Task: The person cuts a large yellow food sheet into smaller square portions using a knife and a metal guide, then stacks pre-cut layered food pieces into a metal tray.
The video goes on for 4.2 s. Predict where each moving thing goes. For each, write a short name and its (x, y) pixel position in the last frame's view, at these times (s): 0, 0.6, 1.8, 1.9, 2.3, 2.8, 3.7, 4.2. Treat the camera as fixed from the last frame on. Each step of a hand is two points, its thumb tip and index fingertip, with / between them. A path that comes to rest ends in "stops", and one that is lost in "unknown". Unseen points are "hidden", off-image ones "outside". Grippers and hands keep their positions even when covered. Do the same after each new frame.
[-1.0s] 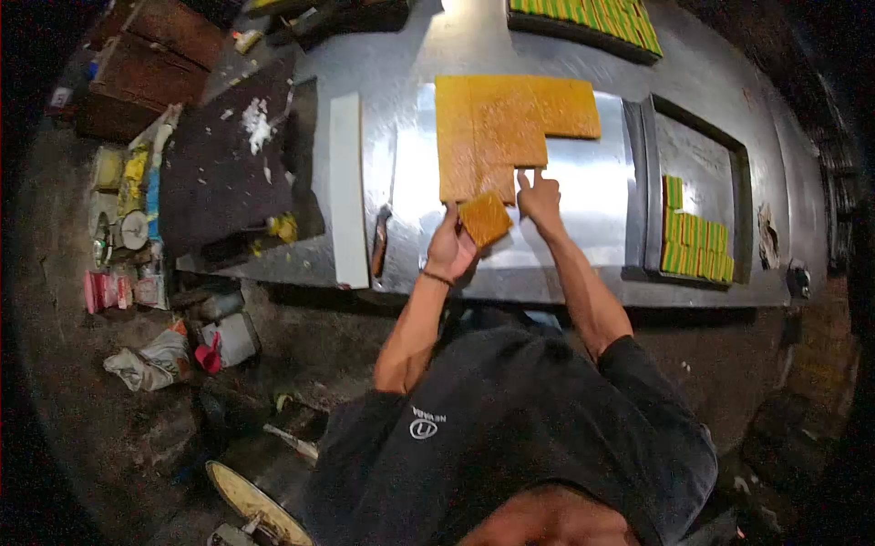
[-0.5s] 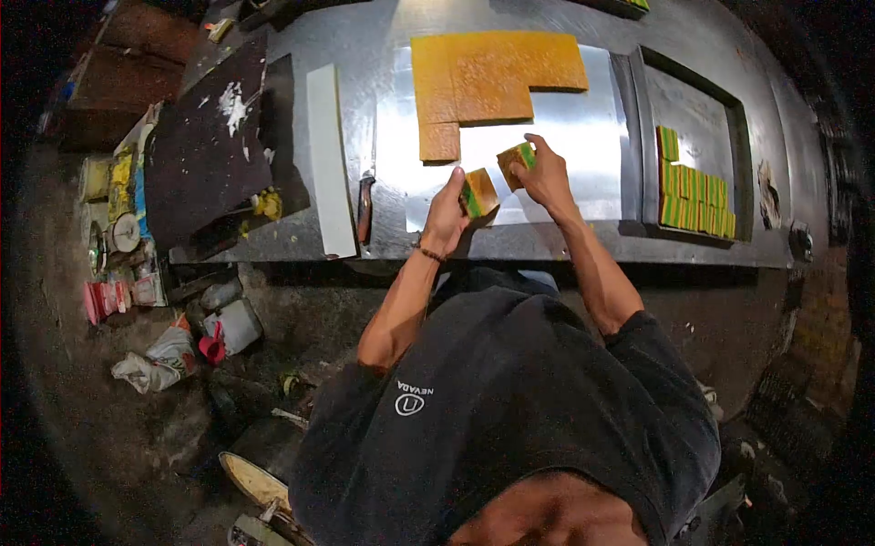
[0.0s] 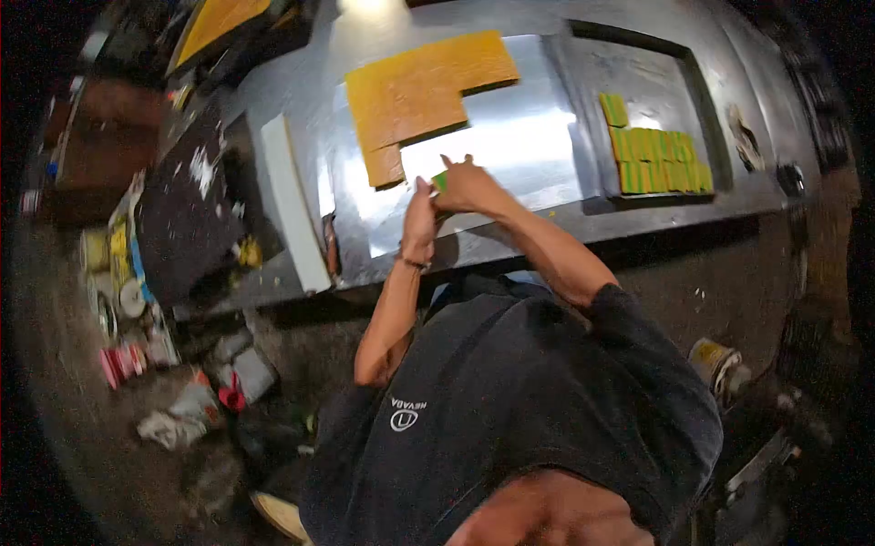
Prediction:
square layered cake piece: (439, 202) (644, 98) (630, 111) stops
square layered cake piece: (442, 182) (653, 93) (642, 112) stops
square layered cake piece: (446, 112) (446, 112) (445, 111) (449, 104) (397, 155) (410, 178) (533, 146) (648, 108)
square layered cake piece: (412, 123) (412, 123) (412, 123) (412, 123) (412, 123) (441, 127) (541, 132) (655, 105)
left hand: (418, 175)/(446, 180) (460, 193)/(443, 187) (403, 174)/(351, 164) (405, 173)/(352, 164) (343, 160)/(389, 145) (369, 169)/(404, 161) (498, 135)/(496, 141) (515, 154)/(500, 156)
right hand: (431, 202)/(443, 172) (645, 98)/(654, 80) (443, 108)/(463, 109) (449, 111)/(467, 110) (420, 99)/(431, 105) (435, 129)/(446, 108) (541, 145)/(536, 124) (652, 110)/(651, 94)

